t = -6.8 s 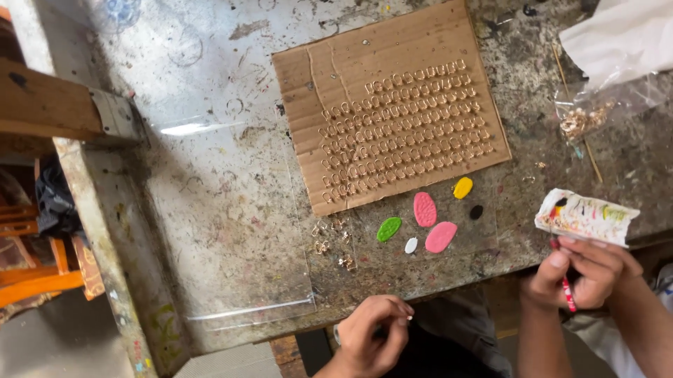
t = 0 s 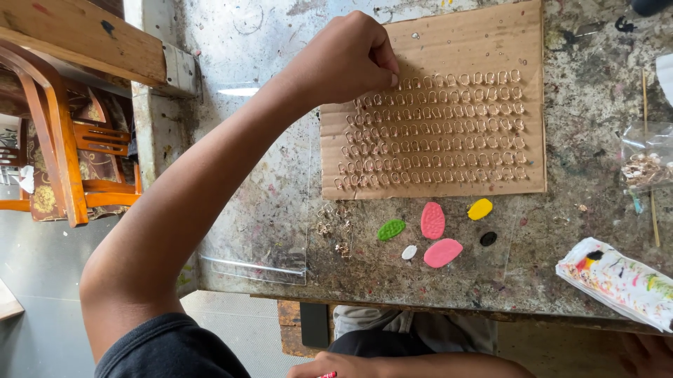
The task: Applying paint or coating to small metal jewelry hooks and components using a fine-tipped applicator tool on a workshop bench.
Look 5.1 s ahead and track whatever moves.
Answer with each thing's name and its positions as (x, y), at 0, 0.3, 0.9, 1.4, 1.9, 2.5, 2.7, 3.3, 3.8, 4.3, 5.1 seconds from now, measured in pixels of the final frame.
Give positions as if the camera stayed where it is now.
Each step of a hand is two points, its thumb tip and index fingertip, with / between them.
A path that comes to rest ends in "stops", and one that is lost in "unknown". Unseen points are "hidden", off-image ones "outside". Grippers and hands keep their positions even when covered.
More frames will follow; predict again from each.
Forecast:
red fine-tipped applicator: hidden (314, 363) outside outside outside outside outside outside (575, 326) (570, 314) (575, 323)
left hand: (385, 81)/(389, 83) (370, 63)/(382, 65) (299, 315)/(306, 304) (335, 257)/(323, 238) (336, 255)/(332, 249) (333, 251)/(330, 257) (326, 258)/(324, 264) (318, 270)/(317, 285) (330, 275)/(322, 280) (336, 281)/(329, 285) (339, 281)/(336, 282)

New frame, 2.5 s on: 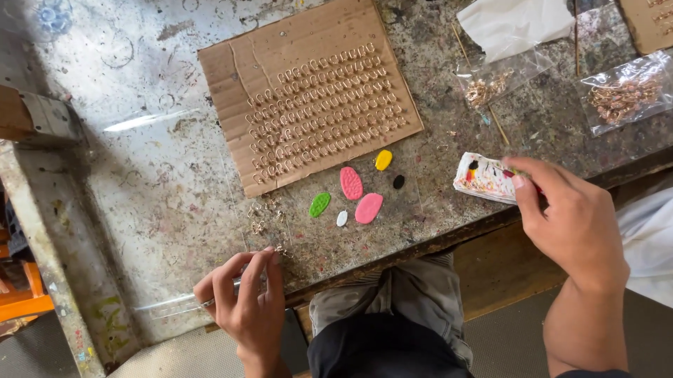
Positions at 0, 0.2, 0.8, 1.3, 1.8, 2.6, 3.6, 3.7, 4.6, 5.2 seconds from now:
red fine-tipped applicator: (537, 199) (538, 202) (540, 210) (479, 228) (475, 223) (481, 228) (487, 203) (489, 205) (502, 226) (453, 229)
left hand: (271, 248)/(270, 253) (266, 257)/(266, 262) (263, 271)/(265, 284) (274, 268)/(267, 275) (282, 272)/(276, 278) (285, 271)/(281, 271) (281, 271)/(286, 275) (276, 269)/(283, 273) (282, 268)/(276, 275) (272, 265)/(273, 269)
right hand: (519, 180)/(510, 162) (521, 187)/(504, 174) (531, 193)/(535, 172) (469, 222)/(469, 207) (475, 222)/(478, 206) (476, 223)/(478, 207) (498, 204)/(487, 190) (500, 209)/(485, 194) (510, 209)/(495, 214) (424, 211)/(421, 203)

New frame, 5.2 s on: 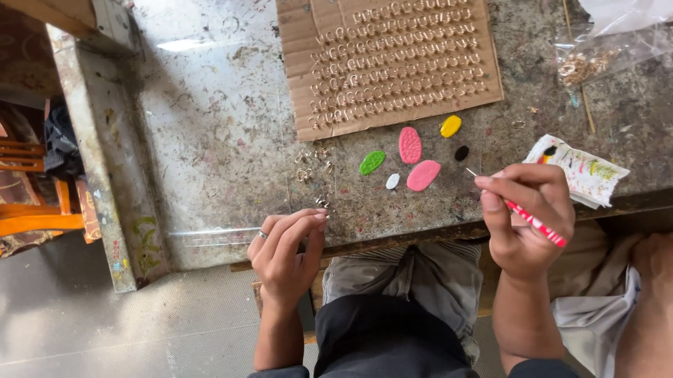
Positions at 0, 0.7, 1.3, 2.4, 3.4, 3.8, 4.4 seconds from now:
red fine-tipped applicator: (523, 213) (457, 169) (453, 164) (453, 166) (495, 199) (418, 246) (408, 244)
small gold jewelry hook: (326, 216) (323, 239) (338, 253) (340, 248) (345, 246) (350, 242) (349, 241)
left hand: (319, 216)/(321, 220) (315, 234)/(313, 243) (334, 258)/(328, 260) (335, 250)/(333, 248) (340, 247)/(337, 246) (347, 247)/(343, 244) (346, 243)/(343, 242)
right hand: (492, 189)/(490, 181) (427, 152)/(440, 157) (424, 149)/(435, 151) (425, 151)/(436, 153) (450, 189)/(462, 186) (377, 242)/(389, 240) (366, 240)/(373, 241)

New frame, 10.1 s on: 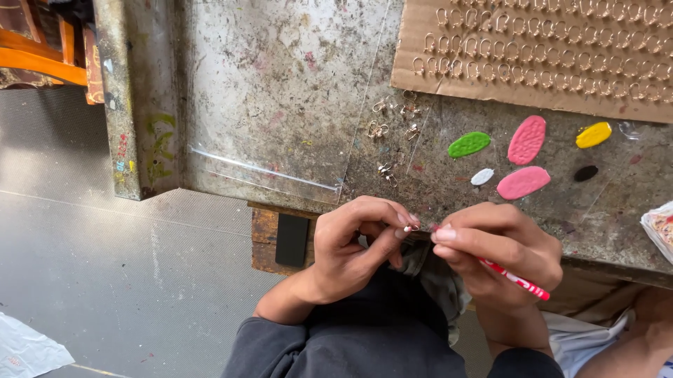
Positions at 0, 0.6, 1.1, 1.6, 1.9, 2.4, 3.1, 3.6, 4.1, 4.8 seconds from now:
red fine-tipped applicator: (496, 269) (470, 266) (453, 274) (614, 297) outside outside outside (637, 302) (638, 240) outside
small gold jewelry hook: (408, 229) (419, 245) (407, 244) (411, 243) (411, 243) (412, 241) (413, 237) (414, 236) (415, 233) (415, 241)
left hand: (404, 229)/(401, 225) (406, 238)/(406, 236) (404, 247)/(393, 236) (400, 236)/(398, 235) (400, 236)/(398, 235) (399, 234)/(398, 233) (401, 231)/(400, 229) (403, 228)/(400, 226) (405, 224)/(403, 223) (408, 231)/(409, 233)
right hand: (438, 244)/(444, 236) (433, 226)/(421, 235) (441, 259)/(419, 242) (643, 292)/(637, 277) outside outside outside (605, 271)/(606, 261) (616, 210)/(631, 213) (663, 206)/(667, 205)

